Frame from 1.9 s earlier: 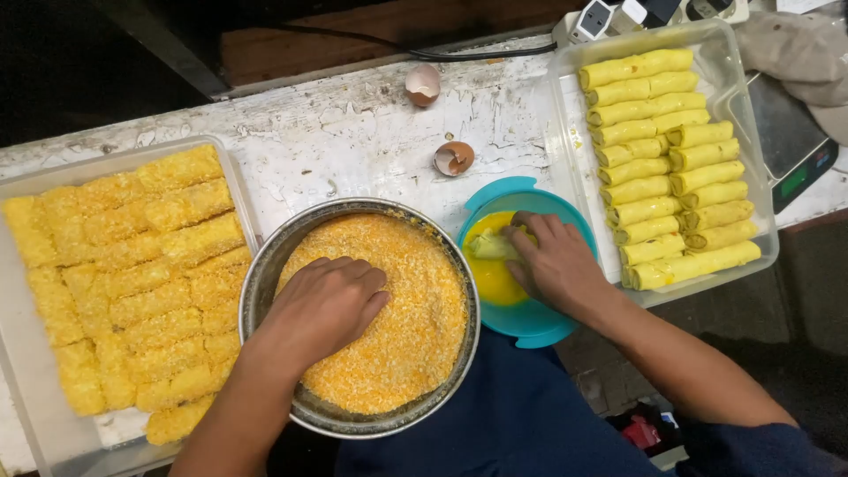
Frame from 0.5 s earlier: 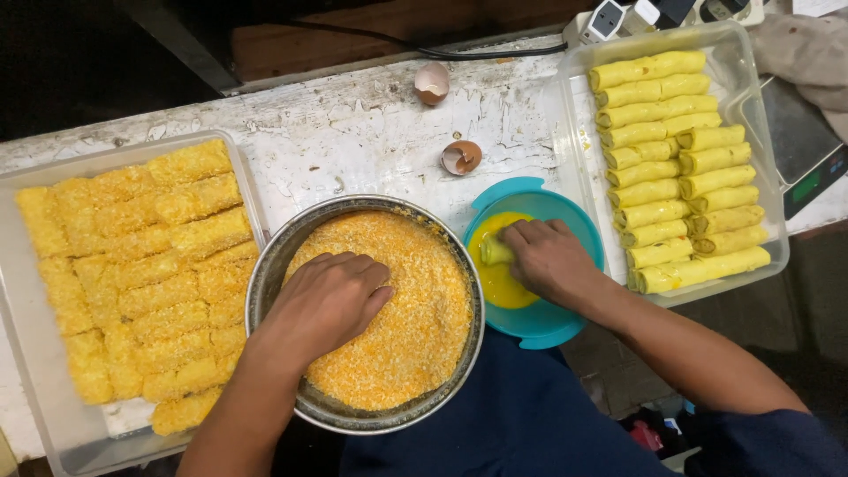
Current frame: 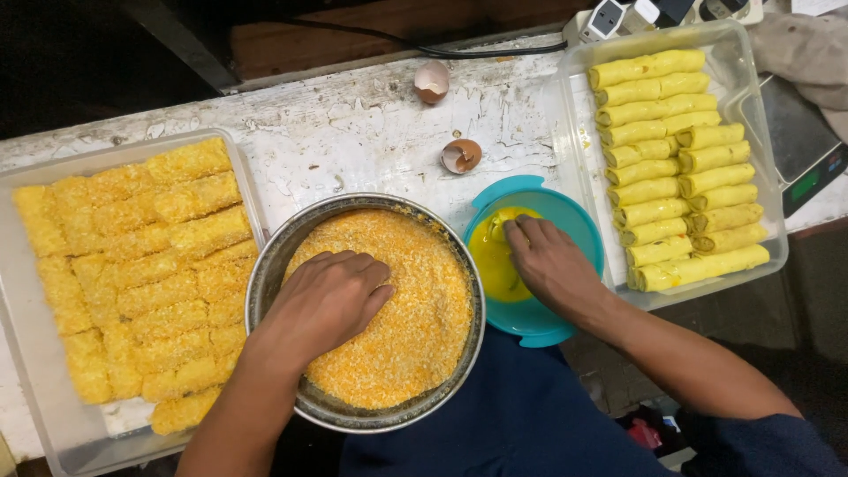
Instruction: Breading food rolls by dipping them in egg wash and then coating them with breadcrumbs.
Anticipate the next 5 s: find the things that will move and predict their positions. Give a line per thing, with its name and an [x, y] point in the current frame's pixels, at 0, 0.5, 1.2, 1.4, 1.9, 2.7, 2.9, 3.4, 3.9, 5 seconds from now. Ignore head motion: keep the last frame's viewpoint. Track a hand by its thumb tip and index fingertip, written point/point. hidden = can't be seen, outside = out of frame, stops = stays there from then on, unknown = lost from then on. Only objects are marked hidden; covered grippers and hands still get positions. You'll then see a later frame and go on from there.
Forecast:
yellow food roll: [519, 246] [522, 264] [544, 269] [544, 263] [516, 264] [549, 263] [417, 286] [370, 313] stops
left hand: [387, 289]/[378, 287] [386, 290]/[379, 288] [383, 290]/[378, 288] [383, 290]/[376, 288] [382, 290]/[372, 290] [298, 298]/[313, 297] [285, 306]/[299, 302] [368, 256]/[375, 238] [397, 229]/[407, 222] [356, 359]/[324, 316]
right hand: [515, 250]/[510, 231] [523, 256]/[516, 240] [542, 271]/[509, 263] [554, 303]/[504, 258] [491, 286]/[482, 256] [566, 276]/[559, 255] [422, 327]/[410, 311] [533, 317]/[526, 300] [523, 309]/[514, 283] [519, 319]/[502, 289]

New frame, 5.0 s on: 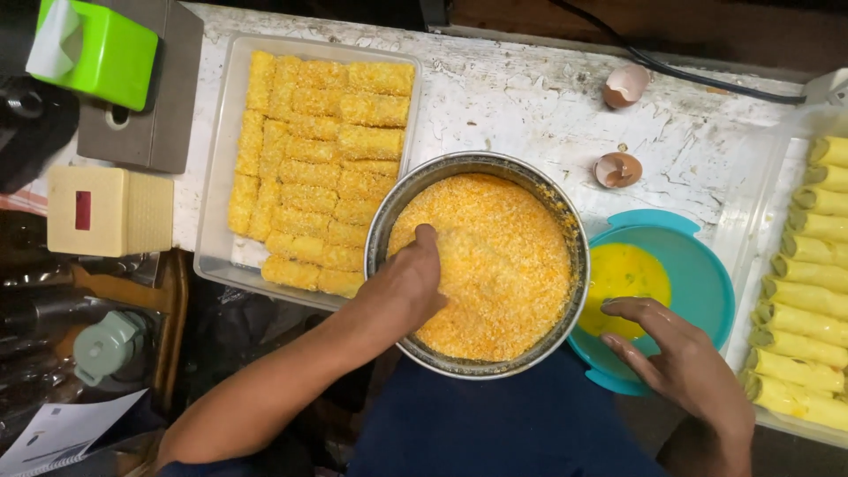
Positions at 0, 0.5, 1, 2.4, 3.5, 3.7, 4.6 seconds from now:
yellow food roll: [474, 265] [487, 269] [486, 263] [463, 252] [348, 175] [352, 174] [368, 165]
left hand: [443, 303]/[432, 254] [476, 322]/[523, 258] [503, 300]/[509, 241] [477, 262]/[443, 233] [361, 206]/[313, 149] [377, 194]/[321, 155] [367, 180]/[339, 183]
right hand: [607, 347]/[604, 312] [616, 349]/[614, 316] [615, 355]/[610, 318] [616, 348]/[612, 315] [644, 296]/[640, 281] [646, 291]/[642, 271] [600, 320]/[599, 293]

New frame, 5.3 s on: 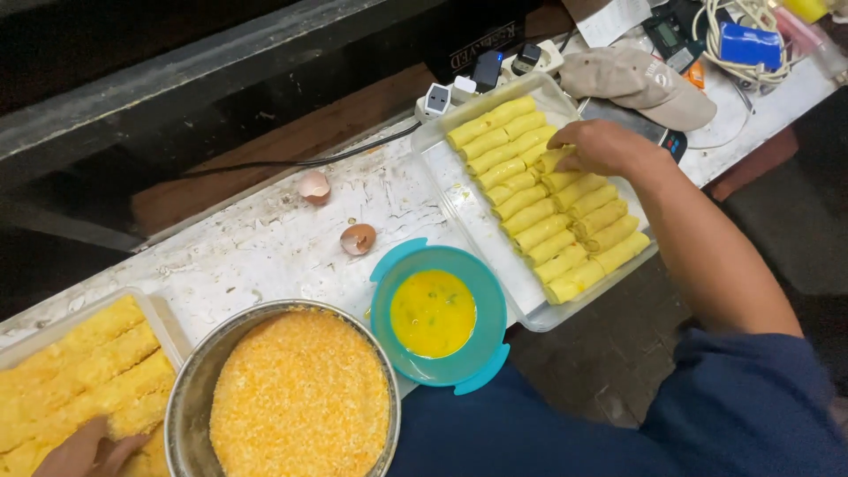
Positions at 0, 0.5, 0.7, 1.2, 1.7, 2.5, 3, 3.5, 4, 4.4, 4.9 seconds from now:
yellow food roll: [562, 158] [555, 153] [558, 153] [551, 137] [524, 159] [421, 327] [419, 324] [413, 302] [406, 300] [422, 297] [425, 318]
right hand: [559, 169]/[553, 147] [548, 164]/[540, 140] [551, 170]/[543, 146] [544, 154]/[541, 134] [508, 148]/[491, 142] [418, 334]/[413, 309] [432, 326]/[419, 313] [431, 308]/[416, 289] [419, 310]/[415, 295] [434, 313]/[421, 289] [422, 308]/[428, 305]

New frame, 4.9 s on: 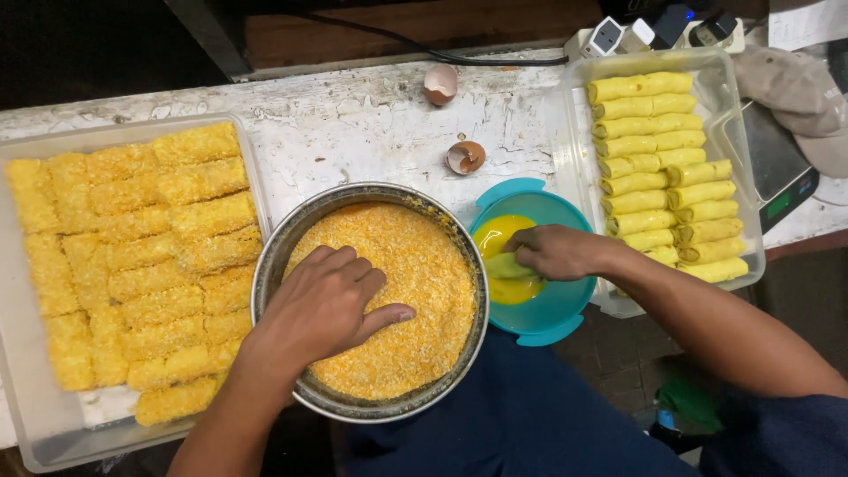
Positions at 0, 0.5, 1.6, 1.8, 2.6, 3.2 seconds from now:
yellow food roll: [509, 265] [505, 280] [545, 254] [557, 259] [370, 293] [386, 282]
left hand: [413, 315]/[373, 296] [409, 312]/[369, 295] [404, 297]/[371, 281] [382, 275]/[361, 271] [417, 365]/[317, 324] [420, 303]/[356, 238]
right hand: [514, 254]/[511, 253] [510, 293]/[520, 286] [551, 265]/[555, 235] [563, 258]/[565, 240] [451, 330]/[443, 322] [531, 276]/[524, 270]

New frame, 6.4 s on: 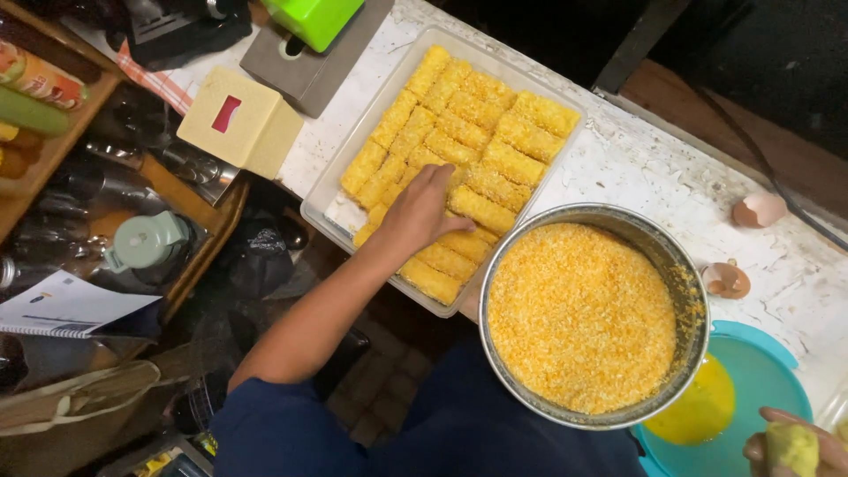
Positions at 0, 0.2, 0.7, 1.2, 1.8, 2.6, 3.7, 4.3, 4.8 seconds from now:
yellow food roll: [792, 448] [726, 411] [706, 372] [696, 374] [702, 366] [676, 400] [701, 399] [693, 365] [570, 324]
left hand: [477, 231]/[459, 175] [481, 221]/[461, 175] [561, 227]/[555, 195] [609, 317]/[608, 305] [610, 315]/[597, 309] [608, 304]/[591, 304] [608, 298]/[596, 296] [631, 270]/[641, 251] [667, 294]/[658, 295]
right hand: [758, 463]/[752, 410] [710, 426]/[729, 394] [685, 385]/[717, 371] [672, 396]/[704, 383] [692, 391]/[715, 382] [682, 403]/[693, 391] [696, 396]/[716, 375] [729, 381]/[718, 372] [742, 440]/[749, 435]

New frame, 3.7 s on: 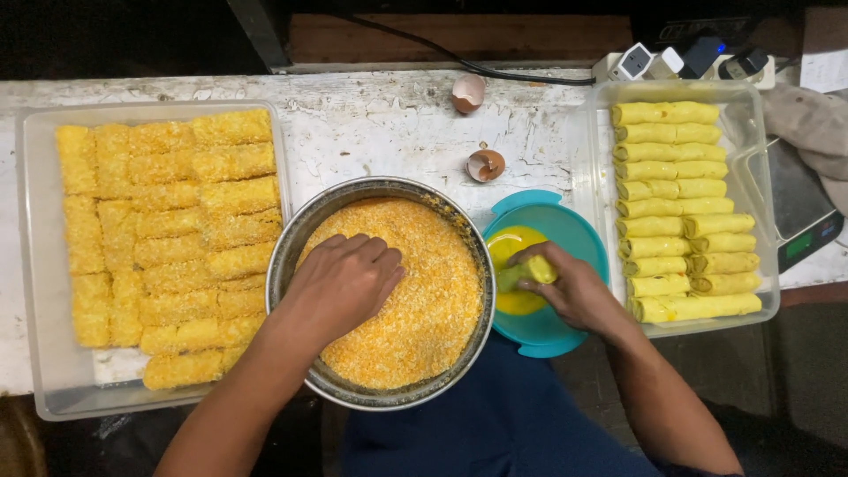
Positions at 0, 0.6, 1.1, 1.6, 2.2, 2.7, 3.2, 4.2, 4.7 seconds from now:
yellow food roll: [527, 273] [486, 272] [383, 314] [388, 309] [383, 279] [384, 266] [370, 241] [336, 271] [269, 277]
left hand: [394, 268]/[386, 272] [390, 233]/[395, 205] [423, 238]/[432, 232] [384, 361]/[423, 310] [418, 301]/[405, 252] [414, 290]/[404, 217] [390, 266]/[384, 222] [321, 306]/[327, 262] [248, 301]/[249, 277]
right hand: [516, 282]/[518, 254] [494, 285]/[484, 284] [545, 307]/[546, 301] [562, 282]/[562, 276] [731, 236]/[727, 221] [741, 227]/[730, 203] [741, 225]/[729, 198] unknown

